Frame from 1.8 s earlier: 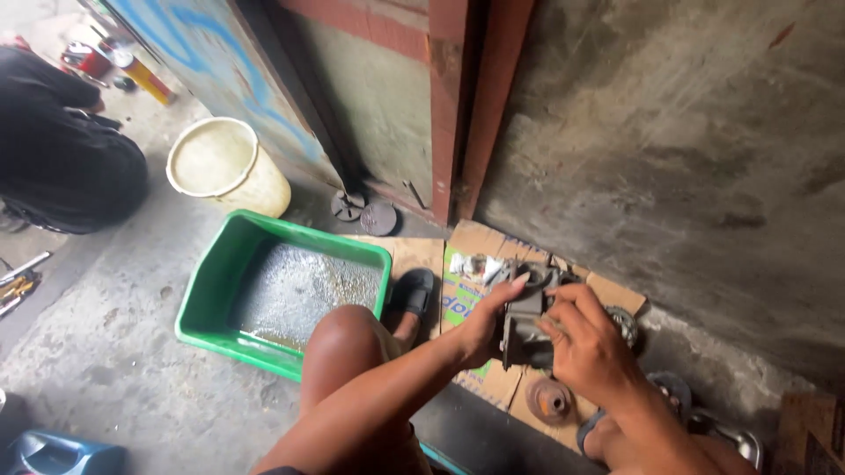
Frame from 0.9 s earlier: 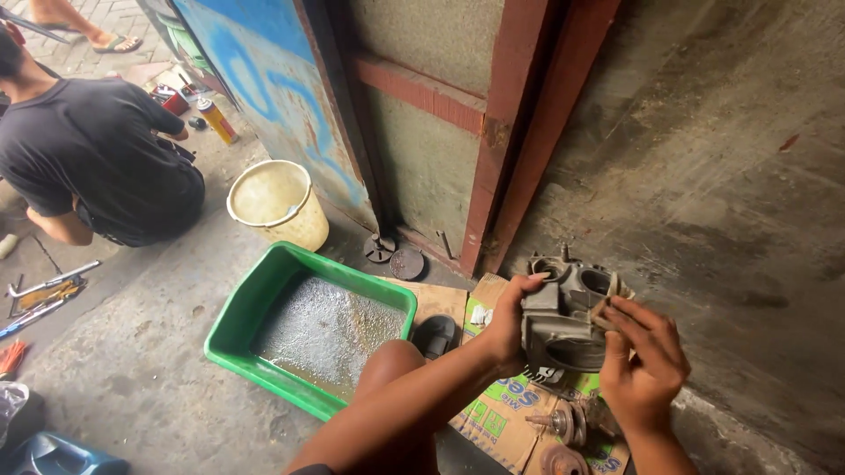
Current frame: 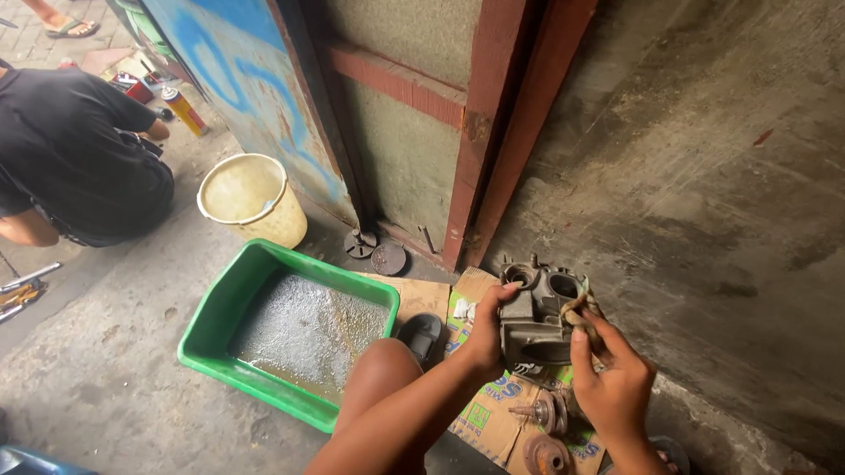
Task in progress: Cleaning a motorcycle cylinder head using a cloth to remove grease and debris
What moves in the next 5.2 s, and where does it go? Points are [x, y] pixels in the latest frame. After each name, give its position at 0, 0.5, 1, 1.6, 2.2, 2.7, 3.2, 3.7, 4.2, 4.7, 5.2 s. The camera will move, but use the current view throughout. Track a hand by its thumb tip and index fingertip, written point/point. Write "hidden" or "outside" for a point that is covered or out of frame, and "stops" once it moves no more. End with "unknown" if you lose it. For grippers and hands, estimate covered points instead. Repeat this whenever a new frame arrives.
gray metal cylinder head: [539, 314] [548, 318] [530, 301] [526, 303] [535, 301] [530, 304] [529, 302] [526, 301] [537, 309] [541, 313] [546, 315]
small dirty beige cloth: [577, 309] [592, 290] [611, 315] [550, 299] [610, 306] [553, 312] [546, 326] [543, 317] [578, 304] stops
left hand: [513, 287]/[545, 302] [515, 289]/[544, 296] [496, 277]/[527, 282] [504, 276]/[532, 285] [505, 274]/[539, 285] [505, 276]/[532, 287] [503, 272]/[534, 285] [497, 270]/[534, 284] [513, 275]/[539, 289] [518, 277]/[545, 293] [524, 280]/[551, 298]
right hand: [583, 335]/[587, 315] [600, 319]/[596, 313] [598, 323]/[623, 308] [565, 329]/[556, 315] [609, 315]/[616, 302] [578, 327]/[569, 318] [572, 333]/[562, 325] [562, 327]/[561, 315] [598, 313]/[594, 304] stops

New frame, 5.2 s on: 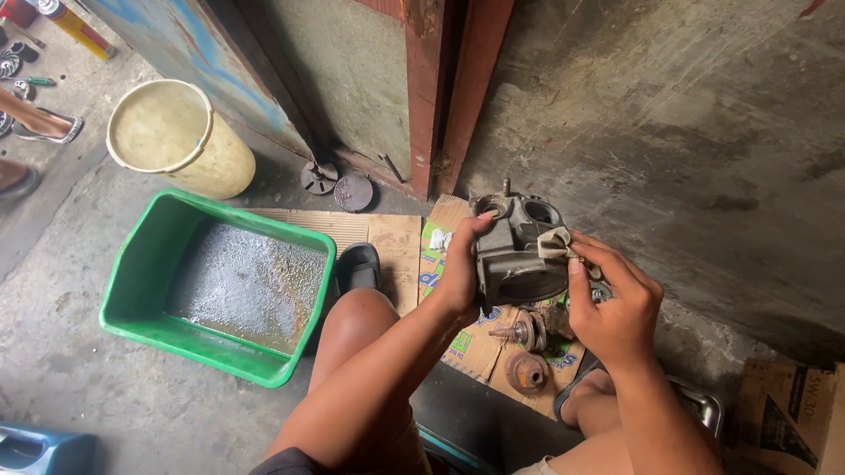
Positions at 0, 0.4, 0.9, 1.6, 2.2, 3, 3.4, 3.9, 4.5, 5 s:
small dirty beige cloth: [556, 244] [561, 245] [567, 246] [571, 247] [547, 235] [545, 248] [531, 243] [519, 256] [524, 254] [514, 266]
left hand: [493, 214]/[524, 228] [499, 214]/[528, 228] [505, 217]/[532, 231] [510, 217]/[537, 232] [500, 200]/[528, 211] [498, 210]/[526, 220] stops
right hand: [578, 255]/[572, 245] [582, 256]/[575, 249] [589, 257]/[582, 250] [594, 259]/[587, 250] [568, 266]/[557, 257] [570, 261]/[557, 262] [526, 278]/[522, 264] [535, 278]/[524, 275] [543, 271]/[539, 262] [531, 279]/[524, 272]

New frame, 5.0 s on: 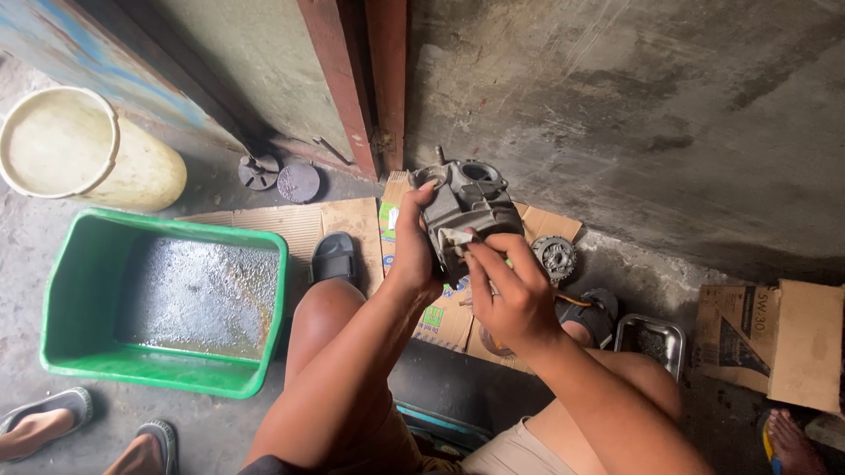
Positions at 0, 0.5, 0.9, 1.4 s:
small dirty beige cloth: [459, 240] [479, 213] [495, 204] [508, 204]
right hand: [478, 251]/[471, 245] [473, 249]/[469, 232] [506, 231]/[499, 218] [522, 226]/[516, 215]

